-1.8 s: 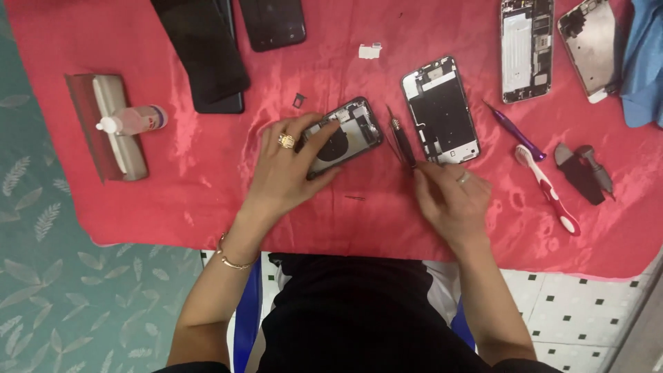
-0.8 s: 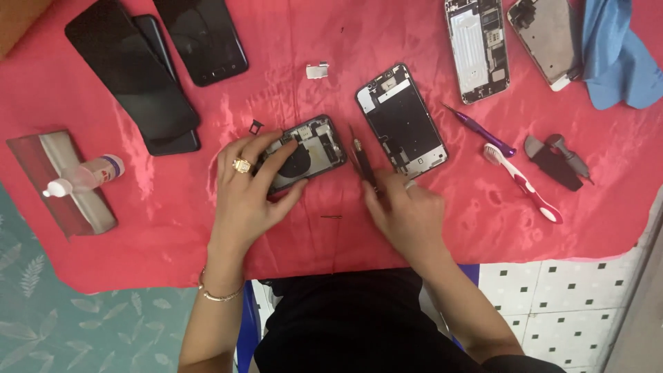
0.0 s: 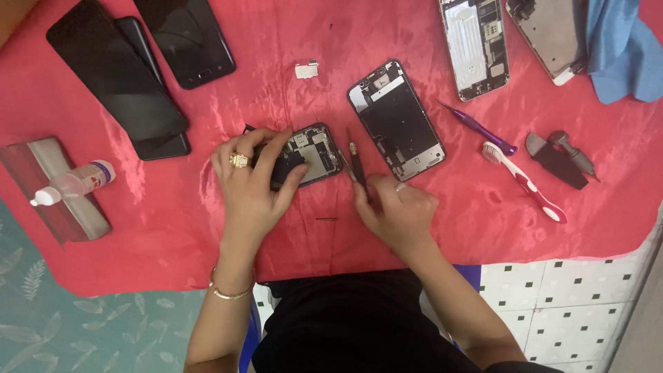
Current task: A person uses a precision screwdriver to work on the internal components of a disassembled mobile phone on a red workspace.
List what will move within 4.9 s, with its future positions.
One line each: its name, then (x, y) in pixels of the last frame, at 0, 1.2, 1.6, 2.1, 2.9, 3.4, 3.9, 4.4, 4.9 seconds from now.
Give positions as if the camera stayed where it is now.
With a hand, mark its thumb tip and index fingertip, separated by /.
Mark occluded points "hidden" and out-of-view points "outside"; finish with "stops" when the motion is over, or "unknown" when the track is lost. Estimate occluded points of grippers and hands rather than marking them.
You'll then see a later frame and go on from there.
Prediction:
black precision screwdriver: (357, 167) (363, 163) (362, 164) (359, 174) (443, 128) (438, 125) (414, 194) (390, 243) (388, 251)
left hand: (306, 164)/(290, 132) (288, 153)/(287, 136) (273, 158)/(267, 141) (287, 148)/(289, 134) (283, 127)/(288, 120) (281, 126)/(287, 121) (317, 194)/(305, 176) (330, 246)/(324, 226) (327, 252)/(329, 243)
right hand: (360, 186)/(372, 182) (371, 184)/(374, 183) (361, 186)/(365, 185) (355, 186)/(373, 180) (431, 126)/(441, 114) (427, 123)/(436, 114) (406, 193)/(408, 179) (381, 247)/(379, 230) (382, 255)/(381, 237)

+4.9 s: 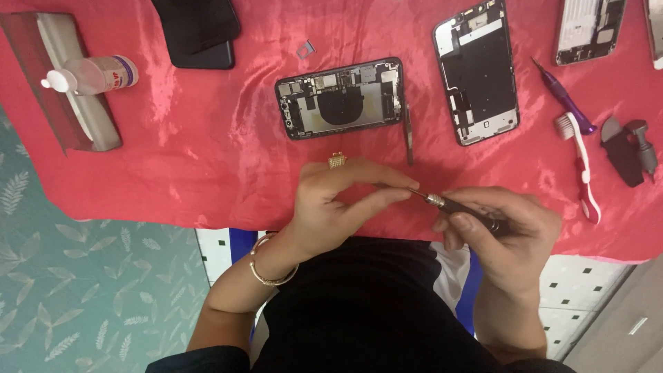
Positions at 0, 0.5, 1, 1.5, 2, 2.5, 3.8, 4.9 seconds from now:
black precision screwdriver: (457, 210) (471, 221) (468, 223) (456, 221) (445, 218) (440, 212) (438, 175) (454, 100)
left hand: (407, 195)/(411, 186) (409, 208)/(415, 198) (404, 218)/(410, 205) (401, 216)/(403, 208) (387, 216)/(389, 204) (376, 215)/(374, 198) (343, 160)/(337, 152) (380, 61)/(389, 58)
right hand: (455, 213)/(453, 194) (456, 223)/(458, 201) (460, 225)/(455, 205) (452, 222)/(453, 214) (441, 227)/(443, 209) (427, 226)/(435, 205) (430, 182)/(437, 171) (442, 95)/(456, 88)

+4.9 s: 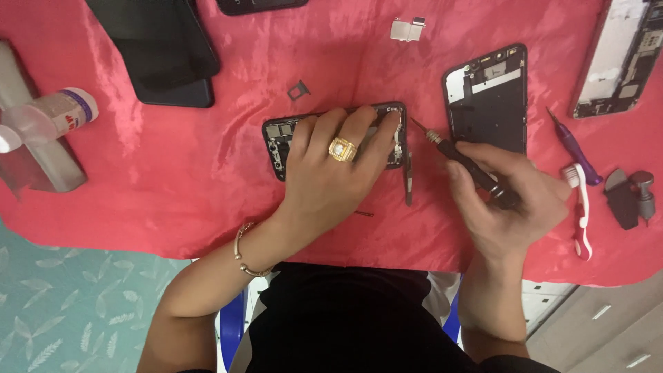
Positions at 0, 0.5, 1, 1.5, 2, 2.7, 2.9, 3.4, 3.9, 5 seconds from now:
black precision screwdriver: (464, 163) (455, 157) (448, 158) (444, 157) (438, 143) (440, 135) (438, 140) (444, 150) (444, 149) (519, 220)
left hand: (384, 118)/(395, 117) (380, 121)/(392, 108) (376, 125)/(389, 108) (377, 127)/(388, 108) (364, 133)/(383, 112) (353, 137)/(377, 114) (353, 137)/(375, 115) (362, 132)/(380, 111) (366, 126)/(379, 109) (444, 162)/(471, 158)
right hand: (451, 156)/(467, 150) (444, 148)/(457, 143) (439, 145)/(452, 143) (433, 144)/(447, 142) (424, 137)/(441, 128) (423, 120)/(448, 129) (426, 122)/(431, 121) (434, 133)/(432, 135) (434, 134)/(434, 138) (507, 206)/(514, 201)

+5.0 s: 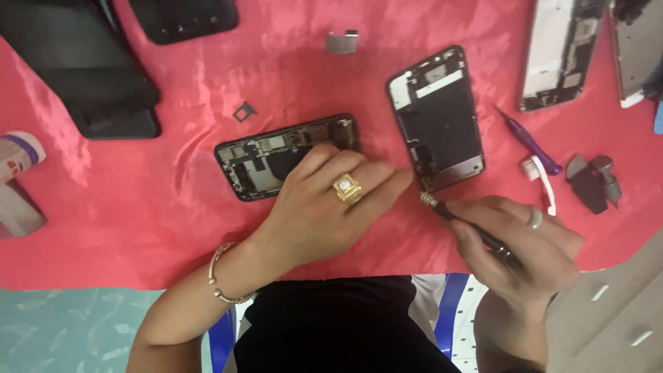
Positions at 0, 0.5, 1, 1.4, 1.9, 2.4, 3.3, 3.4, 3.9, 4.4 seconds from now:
black precision screwdriver: (464, 225) (524, 202) (514, 198) (516, 191) (518, 180) (490, 152) (488, 151) (491, 155) (473, 273) (445, 318)
left hand: (380, 176)/(407, 169) (444, 158)/(450, 159) (483, 146)/(454, 147) (465, 137)/(454, 130) (456, 108)/(456, 85) (430, 117)/(434, 97) (405, 146)/(404, 132) (400, 156)/(401, 143) (390, 281)/(386, 250) (367, 347)/(364, 336)
right hand: (451, 212)/(458, 206) (513, 190)/(518, 189) (508, 185)/(511, 181) (514, 180)/(513, 175) (512, 169)/(518, 164) (487, 145)/(497, 141) (488, 151)/(498, 145) (490, 156)/(499, 149) (473, 278)/(474, 250) (444, 326)/(444, 295)

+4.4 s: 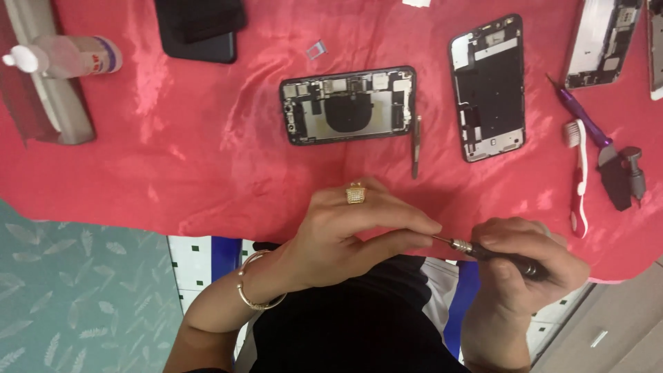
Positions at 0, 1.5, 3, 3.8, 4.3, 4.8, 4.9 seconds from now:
black precision screwdriver: (492, 257) (448, 239) (456, 241) (491, 240) (493, 231) (477, 235) (471, 235)
left hand: (432, 246)/(434, 227) (356, 234)/(371, 225) (393, 227)/(398, 218) (446, 231)/(450, 223) (448, 222)/(455, 216) (430, 228)/(434, 224) (420, 232)/(423, 228)
right hand: (494, 259)/(490, 239) (443, 251)/(451, 225) (446, 244)/(454, 232) (482, 237)/(482, 228) (482, 239)/(490, 220) (466, 245)/(472, 222) (460, 245)/(465, 226)

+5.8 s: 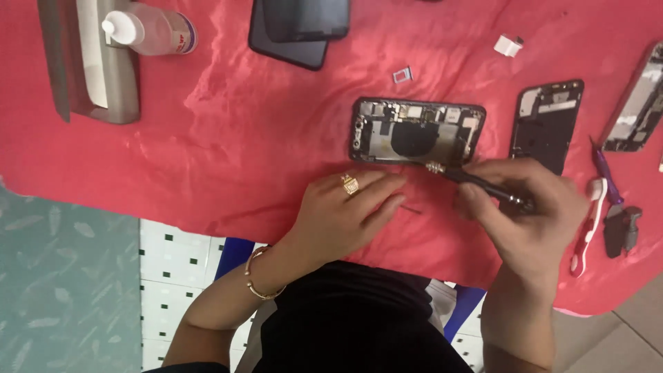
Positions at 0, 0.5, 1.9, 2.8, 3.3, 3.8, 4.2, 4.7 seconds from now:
black precision screwdriver: (474, 182) (443, 142) (565, 198) (504, 179) (499, 176) (499, 176) (491, 175) (471, 174)
small silver metal shield plate: (508, 46) (508, 46) (477, 46) (374, 109) (366, 105) (361, 106) (349, 100) (363, 109)
left hand: (401, 194)/(399, 182) (386, 159)/(387, 144) (502, 69)/(505, 54) (373, 124)/(382, 100) (371, 112)/(375, 90) (362, 107)/(360, 89) (348, 98)/(346, 79) (359, 114)/(353, 91)
right hand: (462, 182)/(474, 182) (435, 137)/(446, 131) (566, 197)/(566, 192) (503, 180)/(508, 171) (499, 176)/(503, 169) (496, 177)/(500, 170) (489, 175)/(493, 168) (466, 174)/(473, 170)

